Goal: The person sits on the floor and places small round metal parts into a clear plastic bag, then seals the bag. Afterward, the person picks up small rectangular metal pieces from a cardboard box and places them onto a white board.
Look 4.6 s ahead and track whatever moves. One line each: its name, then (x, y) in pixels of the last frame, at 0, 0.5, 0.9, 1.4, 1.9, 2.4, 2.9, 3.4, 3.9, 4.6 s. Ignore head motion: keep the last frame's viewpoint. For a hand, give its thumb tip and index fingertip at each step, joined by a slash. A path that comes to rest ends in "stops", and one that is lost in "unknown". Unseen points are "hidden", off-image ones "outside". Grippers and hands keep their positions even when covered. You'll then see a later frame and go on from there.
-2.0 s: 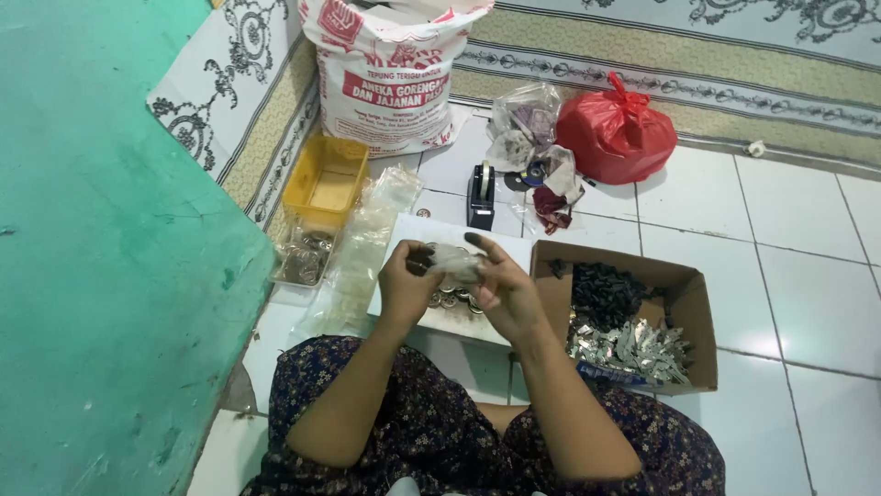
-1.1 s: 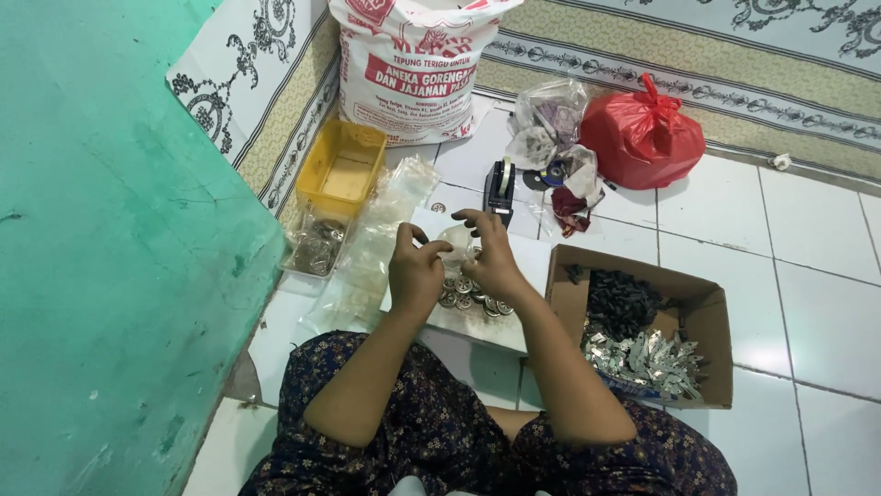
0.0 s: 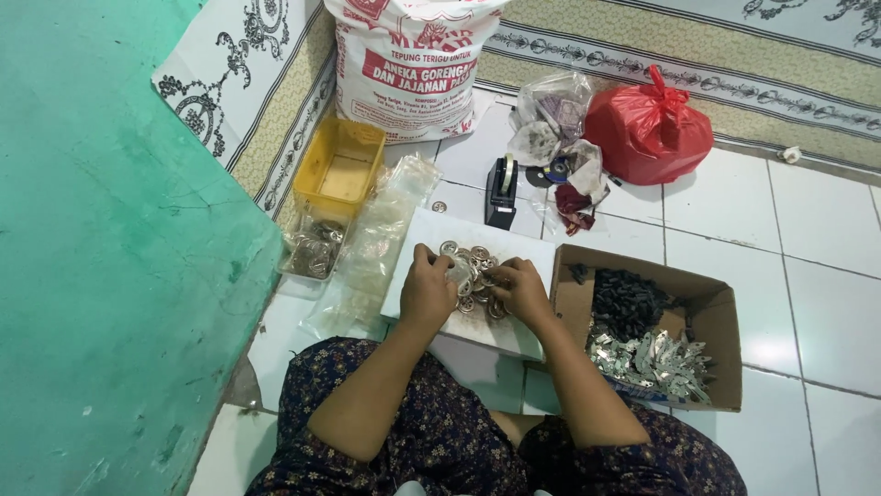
small clear plastic bag: (458, 274) (458, 270) (460, 269) (458, 265) (452, 254) (447, 255) (441, 253) (433, 251) (442, 256) (457, 268)
left hand: (443, 284)/(447, 269) (441, 281)/(449, 267) (446, 276)/(451, 264) (454, 271)/(461, 251) (443, 270)/(448, 241) (439, 268)/(438, 239) (416, 257)/(428, 248) (411, 255)/(422, 240) (426, 259)/(433, 245) (455, 270)/(457, 242)
right hand: (492, 290)/(488, 272) (501, 298)/(492, 271) (502, 293)/(500, 268) (470, 277)/(466, 254) (454, 265)/(459, 239) (449, 268)/(456, 243) (461, 244)/(462, 228) (461, 296)/(449, 281) (465, 295)/(459, 283) (469, 258)/(465, 244)

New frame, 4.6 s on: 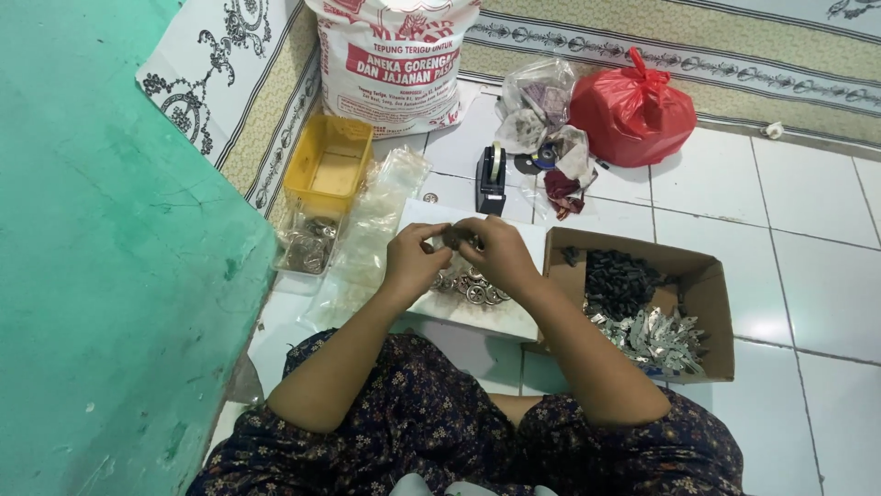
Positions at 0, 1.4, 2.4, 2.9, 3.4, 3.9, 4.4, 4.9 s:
small clear plastic bag: (449, 254) (464, 274) (459, 276) (462, 269) (455, 274) (450, 277) (459, 276) (458, 279)
left hand: (447, 256)/(448, 229) (454, 276)/(452, 254) (449, 275)/(451, 250) (460, 254)/(447, 241) (449, 255)/(443, 237) (439, 252)/(432, 236) (450, 255)/(441, 231) (450, 254)/(447, 229)
right hand: (460, 243)/(455, 230) (484, 290)/(485, 260) (498, 275)/(502, 249) (471, 241)/(486, 210) (463, 272)/(461, 243) (454, 292)/(447, 248) (469, 251)/(465, 242) (463, 275)/(455, 255)

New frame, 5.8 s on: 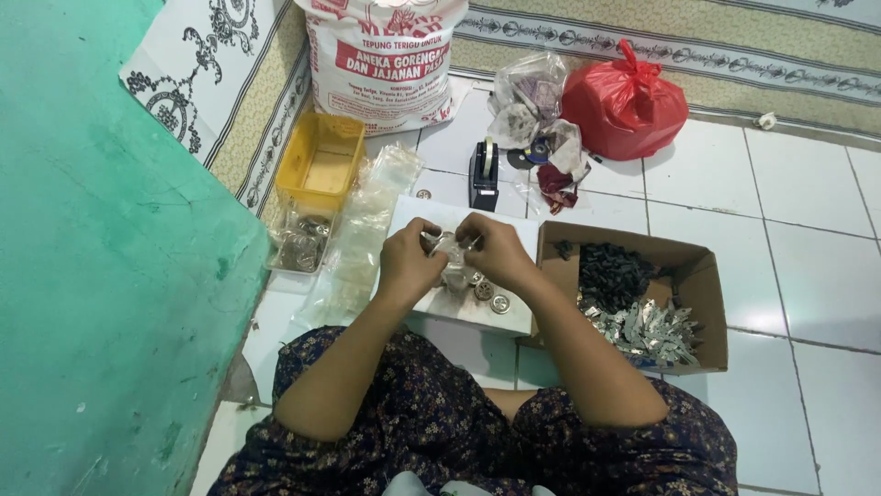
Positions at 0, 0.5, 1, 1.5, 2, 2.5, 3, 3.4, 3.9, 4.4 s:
small clear plastic bag: (453, 263) (451, 267) (449, 269) (447, 270) (439, 272) (438, 273) (446, 268) stops
left hand: (439, 256)/(437, 235) (433, 264)/(431, 243) (434, 261)/(433, 242) (436, 258)/(430, 241) (437, 255)/(431, 233) (434, 257)/(433, 231) (434, 257)/(433, 243) (423, 257)/(438, 253) (432, 266)/(435, 256) (443, 271)/(447, 240)
right hand: (467, 258)/(458, 240) (478, 273)/(466, 250) (477, 280)/(470, 263) (484, 260)/(481, 251) (460, 256)/(454, 247) (442, 264)/(439, 260) (459, 239)/(458, 229) (469, 252)/(469, 231) (478, 278)/(477, 259) (479, 256)/(487, 239)

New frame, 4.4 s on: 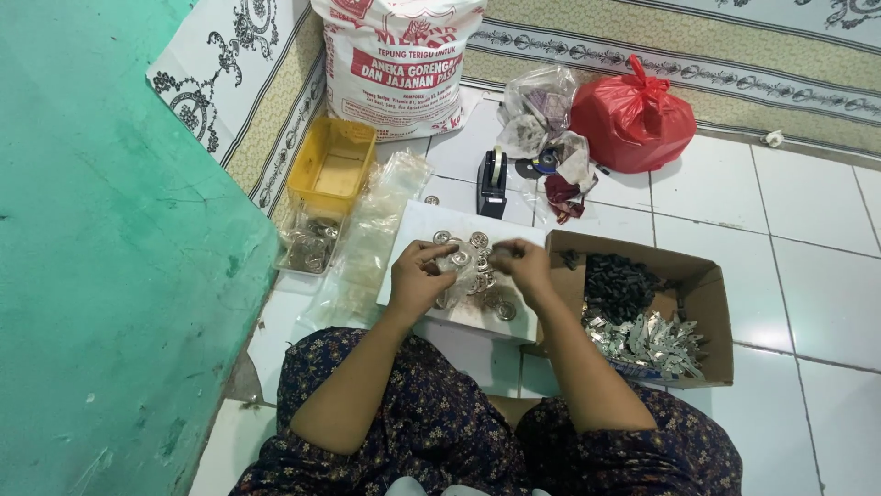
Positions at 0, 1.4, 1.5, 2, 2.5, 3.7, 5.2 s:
small clear plastic bag: (458, 277) (452, 287) (450, 283) (452, 281) (451, 282) (441, 282) (445, 276)
left hand: (451, 277)/(455, 245) (433, 265)/(440, 259) (421, 268)/(434, 260) (434, 273)/(439, 258) (437, 279)/(440, 261) (440, 248)/(432, 231) (430, 266)/(434, 253)
right hand: (486, 264)/(494, 247) (450, 271)/(445, 248) (454, 242)/(450, 227) (459, 273)/(452, 256) (472, 279)/(462, 252) (449, 266)/(444, 254) (469, 263)/(468, 250)

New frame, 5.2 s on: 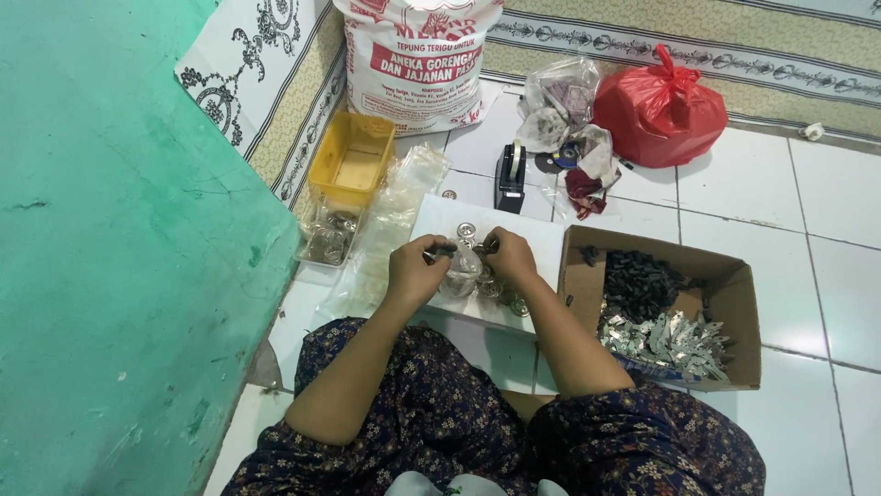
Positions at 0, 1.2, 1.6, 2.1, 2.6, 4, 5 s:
left hand: (446, 260)/(451, 247) (451, 244)/(453, 217) (451, 247)/(451, 213) (455, 243)/(447, 215) (448, 239)/(443, 217) (465, 249)/(462, 247) (472, 243)/(471, 230)
right hand: (487, 257)/(486, 245) (453, 243)/(455, 226) (466, 229)/(462, 210) (462, 242)/(454, 213) (462, 227)/(463, 198) (503, 268)/(503, 255) (480, 241)/(481, 223)

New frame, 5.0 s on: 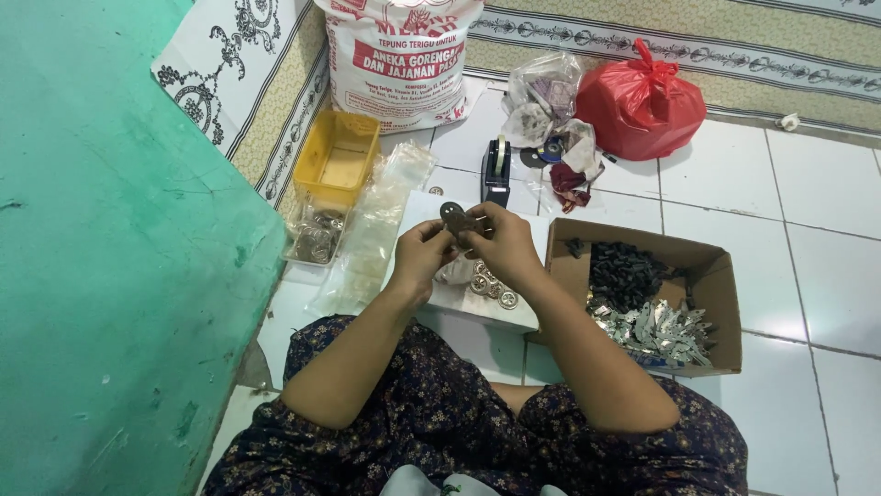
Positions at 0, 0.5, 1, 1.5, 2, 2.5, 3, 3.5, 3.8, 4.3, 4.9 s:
small clear plastic bag: (456, 265) (471, 272) (453, 270) (449, 256) (459, 259) (455, 263) (453, 258) (446, 265) (446, 254) (446, 266) (421, 266)
bunch of round metal parts: (487, 284) (487, 284) (487, 284) (487, 284) (485, 277) (484, 279) (484, 218) (443, 240) (440, 271) (438, 279) (417, 270)
left hand: (457, 238)/(456, 225) (449, 246)/(448, 232) (444, 241)/(441, 228) (425, 241)/(432, 248) (445, 247)/(448, 257) (440, 247)/(444, 258) (438, 237)/(444, 247) (442, 242)/(449, 254) (426, 238)/(435, 245) (438, 249)/(445, 256) (404, 245)/(408, 254)
right hand: (465, 235)/(466, 217) (466, 253)/(467, 244) (456, 250)/(453, 239) (459, 230)/(454, 213) (485, 294)/(478, 265) (484, 297)/(484, 266) (472, 229)/(492, 206) (453, 245)/(437, 225) (480, 245)/(475, 221) (498, 316)/(501, 301) (424, 244)/(413, 233)

